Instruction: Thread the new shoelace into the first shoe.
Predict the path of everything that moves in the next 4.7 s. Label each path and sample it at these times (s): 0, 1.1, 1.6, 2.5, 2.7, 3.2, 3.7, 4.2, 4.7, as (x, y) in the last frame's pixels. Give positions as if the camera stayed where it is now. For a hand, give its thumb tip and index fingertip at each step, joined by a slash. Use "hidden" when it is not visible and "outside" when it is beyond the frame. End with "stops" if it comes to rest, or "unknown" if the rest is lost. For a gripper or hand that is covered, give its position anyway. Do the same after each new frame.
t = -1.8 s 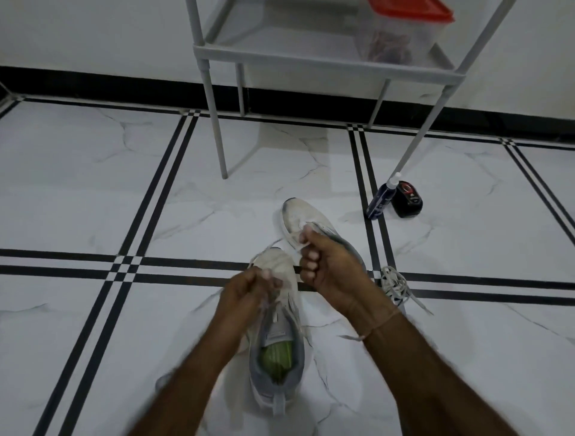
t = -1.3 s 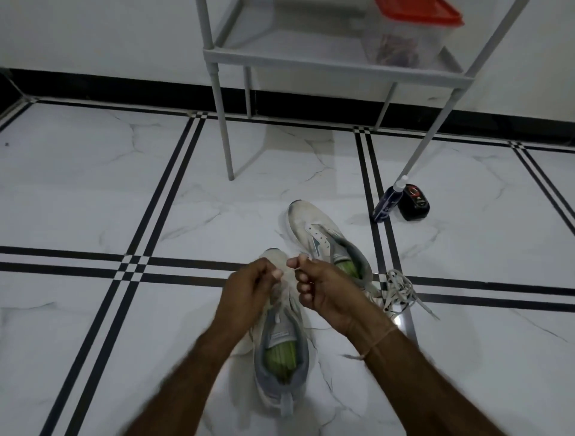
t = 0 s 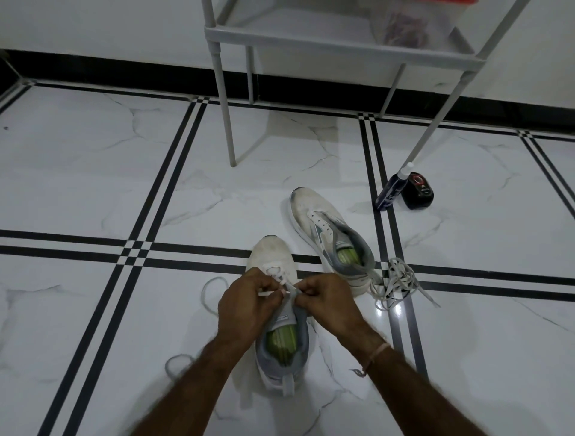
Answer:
white sneaker with green insole: (279, 316) (278, 317) (272, 318) (275, 318) (276, 320) (272, 318) (274, 314) (278, 311) (279, 302)
white shoelace: (279, 285) (293, 286) (297, 282) (283, 288) (290, 285) (273, 286) (273, 284) (273, 283) (268, 280)
left hand: (284, 290)/(276, 286) (286, 297)/(280, 297) (281, 299)/(273, 288) (277, 299)/(265, 285) (278, 304)/(263, 290) (258, 288)/(258, 301) (257, 295)/(263, 295) (259, 292)/(267, 290) (238, 276)/(245, 285)
right hand: (294, 299)/(290, 296) (323, 255)/(319, 259) (343, 241)/(341, 247) (293, 276)/(297, 283) (328, 256)/(321, 247) (281, 293)/(278, 289) (270, 292)/(271, 292) (273, 295)/(278, 290) (278, 304)/(292, 284)

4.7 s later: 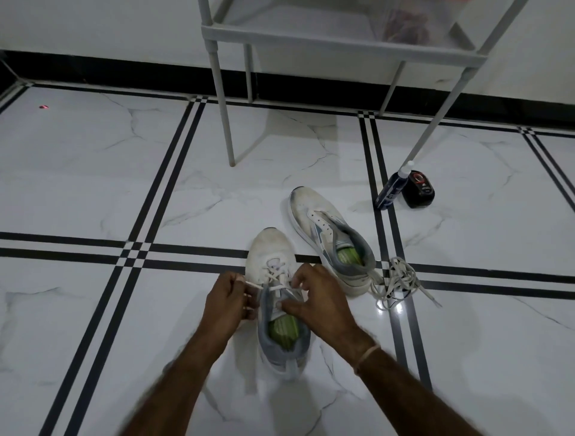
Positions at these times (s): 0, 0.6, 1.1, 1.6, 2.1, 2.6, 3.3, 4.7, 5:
white sneaker with green insole: (279, 303) (272, 291) (269, 288) (273, 292) (274, 295) (273, 300) (273, 300) (263, 297) (262, 300)
white shoelace: (268, 280) (247, 276) (247, 276) (258, 271) (261, 271) (250, 278) (281, 258) (260, 274) (261, 274)
left hand: (238, 277)/(244, 286) (174, 251)/(180, 249) (195, 259)/(191, 264) (239, 270)/(232, 278) (258, 278)/(248, 267) (240, 222)/(228, 231) (283, 257)/(283, 258) (267, 274)/(262, 276) (262, 275)/(257, 273)
right hand: (277, 305)/(292, 284) (295, 280)/(298, 286) (287, 277)/(292, 280) (291, 278)/(299, 285) (290, 281)/(297, 288) (262, 257)/(273, 271) (287, 248)/(279, 252) (280, 277)/(278, 269) (279, 281)/(276, 277)

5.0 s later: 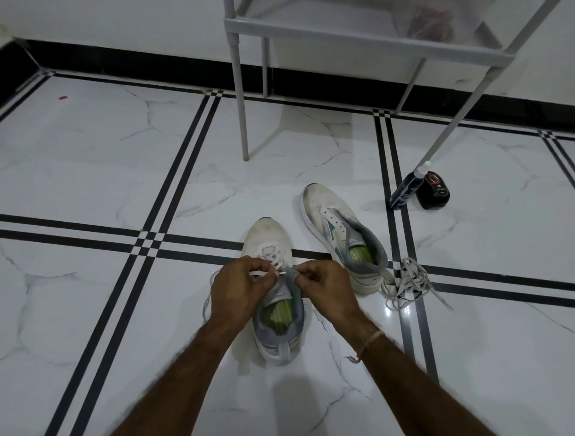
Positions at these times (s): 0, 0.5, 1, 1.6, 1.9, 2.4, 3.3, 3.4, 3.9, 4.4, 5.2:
white sneaker with green insole: (275, 293) (276, 295) (275, 292) (279, 286) (278, 286) (280, 287) (282, 294) (283, 294) (283, 295) (286, 291) (287, 288)
white shoelace: (274, 268) (276, 265) (287, 271) (282, 263) (290, 260) (291, 263) (281, 266) (281, 266) (288, 261) (285, 261) (281, 265)
left hand: (275, 269)/(270, 267) (282, 272)/(276, 272) (281, 273)/(275, 268) (275, 280)/(251, 246) (272, 278)/(255, 260) (271, 272)/(262, 279) (264, 276)/(271, 276) (264, 276)/(272, 275) (266, 278)/(271, 276) (268, 283)/(272, 281) (260, 272)/(262, 277)
right hand: (291, 276)/(288, 272) (294, 274)/(287, 278) (314, 257)/(316, 258) (288, 270)/(298, 271) (346, 226)/(338, 235) (315, 249)/(327, 234) (282, 270)/(279, 274) (276, 277)/(276, 276) (277, 284)/(271, 282) (279, 278)/(284, 277) (292, 281)/(312, 280)

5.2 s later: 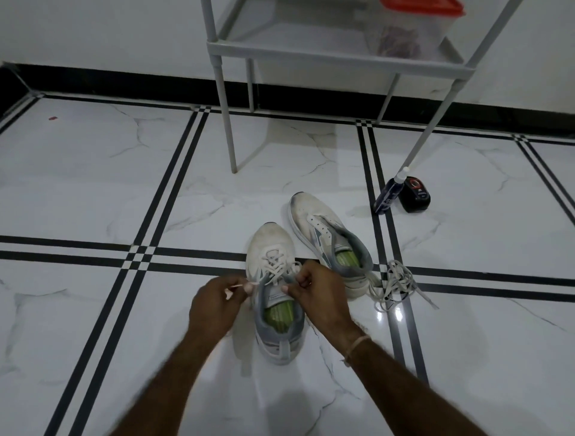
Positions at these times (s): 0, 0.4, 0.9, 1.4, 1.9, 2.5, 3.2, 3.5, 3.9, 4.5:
white sneaker with green insole: (276, 294) (277, 294) (274, 298) (275, 299) (273, 302) stops
white shoelace: (270, 272) (267, 277) (263, 279) (268, 274) (284, 261) (275, 265) (273, 275) (269, 279) (273, 284) (272, 278)
left hand: (249, 281)/(251, 285) (254, 294)/(252, 299) (243, 295)/(240, 295) (248, 281)/(246, 289) (282, 257)/(284, 264) (273, 255)/(277, 260) (266, 270)/(270, 269) (272, 283)/(268, 282) (283, 287)/(276, 288) (280, 284)/(273, 289)
right hand: (281, 287)/(300, 286) (289, 285)/(305, 285) (287, 286)/(300, 287) (281, 274)/(289, 266) (289, 230)/(284, 236) (278, 255)/(269, 254) (285, 269)/(287, 265) (287, 291)/(282, 284) (290, 294)/(285, 285) (286, 288)/(277, 289)

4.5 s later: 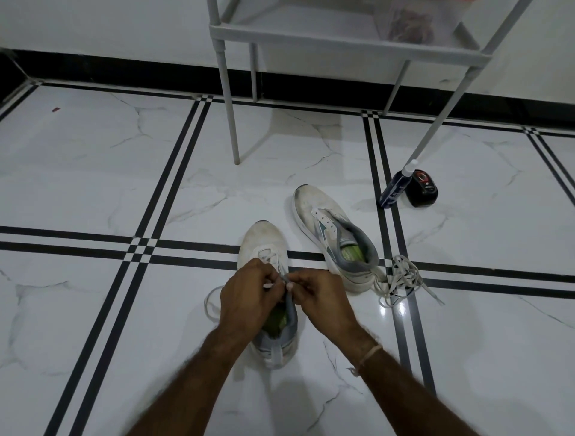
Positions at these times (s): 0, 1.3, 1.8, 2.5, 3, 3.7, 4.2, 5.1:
left hand: (284, 278)/(277, 283) (266, 287)/(256, 279) (278, 298)/(270, 300) (250, 278)/(250, 287) (271, 274)/(266, 294) (275, 258)/(274, 251) (280, 267)/(288, 278) (270, 264)/(275, 259)
right hand: (290, 282)/(281, 283) (287, 272)/(291, 288) (292, 277)/(291, 277) (301, 277)/(305, 284) (288, 272)/(309, 302) (281, 275)/(278, 262) (278, 280)/(288, 277) (283, 276)/(288, 283)

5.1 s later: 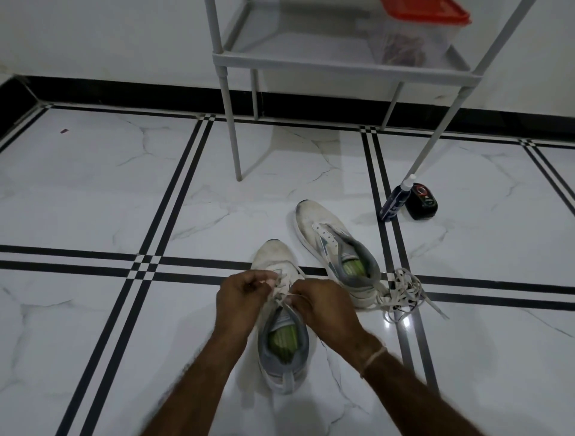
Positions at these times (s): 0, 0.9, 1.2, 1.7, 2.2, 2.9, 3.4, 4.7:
white sneaker with green insole: (280, 317) (280, 317) (280, 317) (280, 317) (281, 302) (282, 318) stops
white shoelace: (281, 289) (277, 297) (277, 293) (279, 293) (279, 281) (280, 267) (283, 241) (291, 195)
left hand: (272, 281)/(277, 276) (257, 304)/(259, 310) (243, 292)/(250, 310) (243, 294)/(245, 312) (274, 288)/(271, 303) (261, 243)/(267, 238) (275, 171)/(293, 176) (301, 88)/(332, 102)
right hand: (285, 293)/(290, 300) (296, 285)/(295, 301) (307, 273)/(308, 286) (314, 279)/(312, 290) (284, 284)/(301, 299) (302, 234)/(291, 242) (314, 176)/(298, 183) (314, 62)/(295, 86)

